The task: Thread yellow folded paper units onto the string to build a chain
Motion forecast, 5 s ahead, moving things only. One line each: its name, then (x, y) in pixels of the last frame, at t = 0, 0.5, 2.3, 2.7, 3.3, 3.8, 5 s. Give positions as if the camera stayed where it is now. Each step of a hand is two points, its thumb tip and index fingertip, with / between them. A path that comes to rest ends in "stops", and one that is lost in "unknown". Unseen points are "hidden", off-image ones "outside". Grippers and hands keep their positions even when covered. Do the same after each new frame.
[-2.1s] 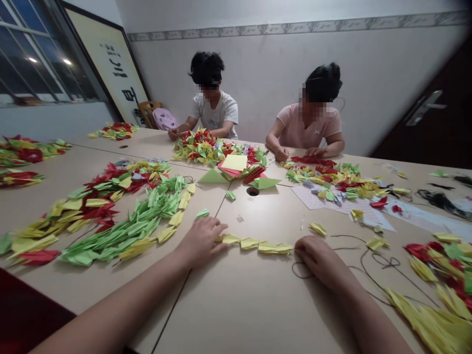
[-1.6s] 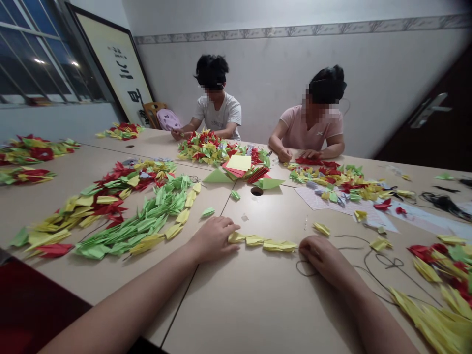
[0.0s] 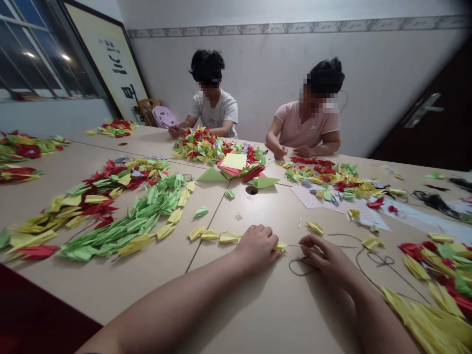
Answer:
yellow paper crane: (281, 247) (277, 247) (277, 247) (277, 247) (262, 242) hidden (272, 251)
chain of yellow folded paper units: (227, 238) (232, 238) (225, 244) (214, 244) (213, 242) (205, 238) (205, 238)
long dark string: (357, 257) (357, 255) hidden (358, 255) (331, 266) (328, 268) (354, 260)
left hand: (283, 256)/(276, 244) (206, 243)/(210, 231) (136, 247)/(136, 229) (261, 270)/(263, 243) (261, 265)/(264, 250) (282, 265)/(279, 243) (272, 248)/(267, 259)

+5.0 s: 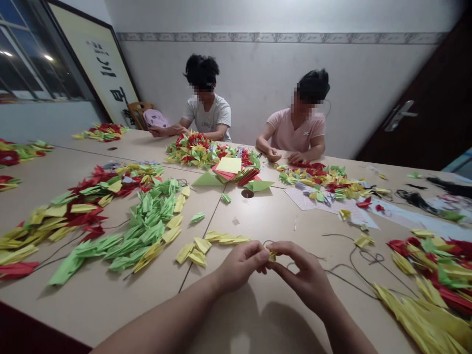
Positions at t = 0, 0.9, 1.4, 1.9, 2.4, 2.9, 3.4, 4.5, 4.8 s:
left hand: (272, 253)/(267, 264) (267, 248)/(264, 255) (267, 249)/(263, 252) (263, 247)/(264, 253) (264, 246)/(262, 251) (268, 247)/(260, 253) (267, 245)/(256, 251) stops
right hand: (273, 263)/(269, 251) (275, 262)/(269, 250) (280, 254)/(278, 255) (278, 258)/(276, 253) (281, 250)/(278, 258) (279, 252)/(279, 254) (280, 251)/(280, 254) (279, 251)/(273, 246) (278, 250)/(273, 245)

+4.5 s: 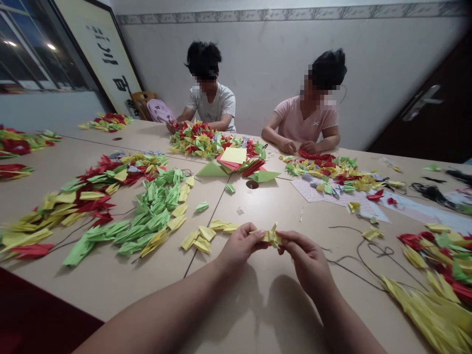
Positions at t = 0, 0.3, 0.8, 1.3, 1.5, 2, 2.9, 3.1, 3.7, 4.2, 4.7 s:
yellow paper crane: (272, 237) (273, 237) (274, 236) (275, 238) (276, 238) (274, 242) (268, 233) (270, 237) (274, 235) (262, 224) (259, 220)
left hand: (269, 231)/(256, 237) (269, 231)/(257, 238) (274, 238)/(257, 238) (275, 241)/(258, 241) (276, 242)/(257, 241) (274, 238)/(262, 243) (268, 231)/(260, 233) (267, 233)/(259, 229) (270, 234)/(263, 238) (260, 228)/(256, 227) (255, 220)/(251, 220)
right hand: (283, 240)/(278, 236) (282, 240)/(277, 235) (278, 242)/(277, 233) (279, 245)/(281, 235) (280, 245)/(283, 232) (277, 247)/(281, 239) (299, 230)/(294, 227) (284, 245)/(281, 229) (294, 231)/(291, 237) (303, 217)/(300, 220) (292, 237)/(293, 236)

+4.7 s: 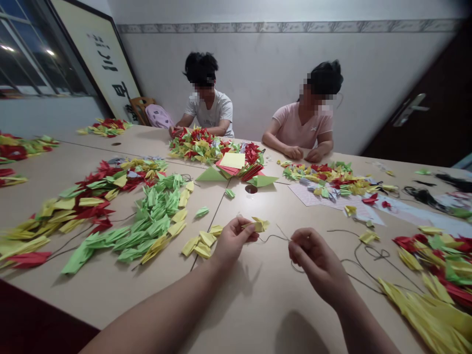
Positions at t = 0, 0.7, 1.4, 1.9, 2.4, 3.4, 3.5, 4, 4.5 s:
yellow paper crane: (260, 225) (262, 226) (261, 226) (268, 229) (275, 239) (275, 242) (273, 243) (262, 240) (261, 240)
left hand: (255, 225)/(251, 225) (256, 225)/(252, 224) (257, 225)/(252, 225) (261, 236)/(264, 236) (266, 244)/(274, 247) (264, 235)/(271, 243) (262, 231)/(268, 243) (258, 228)/(260, 242) (260, 231)/(259, 241)
right hand: (292, 241)/(292, 241) (285, 250)/(289, 254) (287, 248)/(291, 253) (284, 249)/(281, 245) (282, 247)/(283, 245) (282, 240)/(284, 241) (280, 240)/(282, 240) (271, 249)/(271, 250) (268, 249)/(267, 241)

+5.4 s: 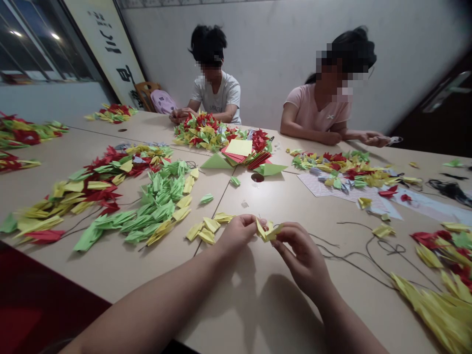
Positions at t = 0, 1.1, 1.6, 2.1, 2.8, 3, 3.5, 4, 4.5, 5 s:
yellow paper crane: (267, 232) (267, 232) (270, 224) (269, 224) (274, 222) (274, 222) (272, 223) (274, 224) (275, 225) (279, 233)
left hand: (266, 222)/(263, 231) (268, 222)/(265, 229) (259, 211)/(264, 222) (267, 218)/(263, 225) (273, 224)/(269, 222) (273, 225)/(270, 223) (273, 227)/(269, 225) (276, 229)/(272, 226) (273, 229)/(273, 226) (279, 236)/(276, 234)
right hand: (276, 242)/(274, 239) (277, 242)/(277, 237) (280, 235)/(282, 245) (281, 237)/(279, 243) (282, 230)/(283, 243) (283, 232)/(283, 242) (284, 234)/(284, 242) (281, 232)/(284, 244) (288, 227)/(285, 238) (286, 230)/(279, 225)

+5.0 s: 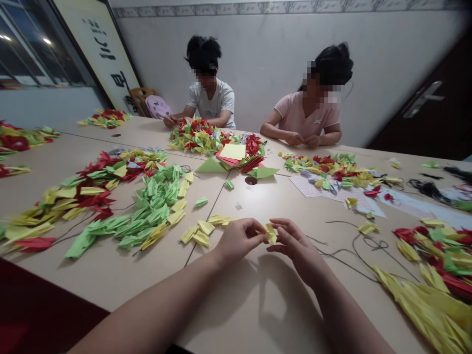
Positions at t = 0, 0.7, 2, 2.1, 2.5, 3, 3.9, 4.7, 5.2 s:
yellow paper crane: (271, 233) (335, 221) (292, 228) (292, 228) (297, 226) (296, 224) (297, 226) (297, 226) (288, 228)
long dark string: (353, 248) (323, 249) (358, 248) (357, 248) (356, 248) (356, 247) (353, 248) stops
left hand: (270, 236)/(268, 234) (306, 239)/(303, 232) (280, 236)/(278, 230) (280, 236)/(278, 231) (278, 235)/(277, 240) (282, 234)/(279, 238) stops
right hand: (276, 229)/(270, 225) (338, 221)/(337, 211) (295, 223)/(295, 225) (296, 223)/(296, 224) (299, 222)/(300, 223) (299, 221)/(300, 223) (300, 221)/(299, 223) (297, 221)/(293, 222) (291, 222)/(290, 225)

